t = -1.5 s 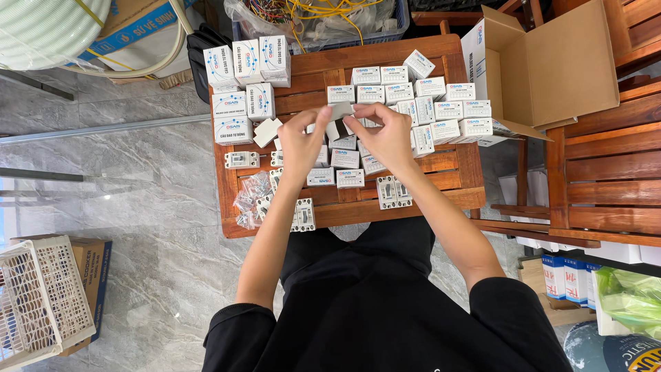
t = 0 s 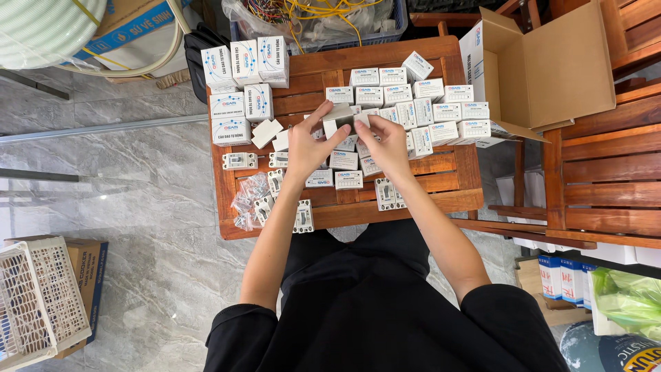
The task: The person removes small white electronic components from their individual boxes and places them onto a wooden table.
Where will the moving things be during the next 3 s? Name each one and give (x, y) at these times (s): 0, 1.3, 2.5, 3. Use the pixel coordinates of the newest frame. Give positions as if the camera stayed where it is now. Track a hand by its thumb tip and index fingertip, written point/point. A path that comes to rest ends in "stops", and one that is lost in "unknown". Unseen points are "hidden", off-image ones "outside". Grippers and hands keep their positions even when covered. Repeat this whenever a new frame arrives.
small white cardboard box with open flap: (342, 127) (348, 120) stops
white circuit breaker: (384, 193) (384, 194) (345, 126) (344, 89)
left hand: (345, 129)/(328, 104) (351, 148)/(317, 99) (345, 136)/(337, 113) (355, 109)/(325, 77)
right hand: (353, 123)/(353, 120) (380, 215)/(383, 186) (349, 164)/(358, 99) (350, 102)/(361, 75)

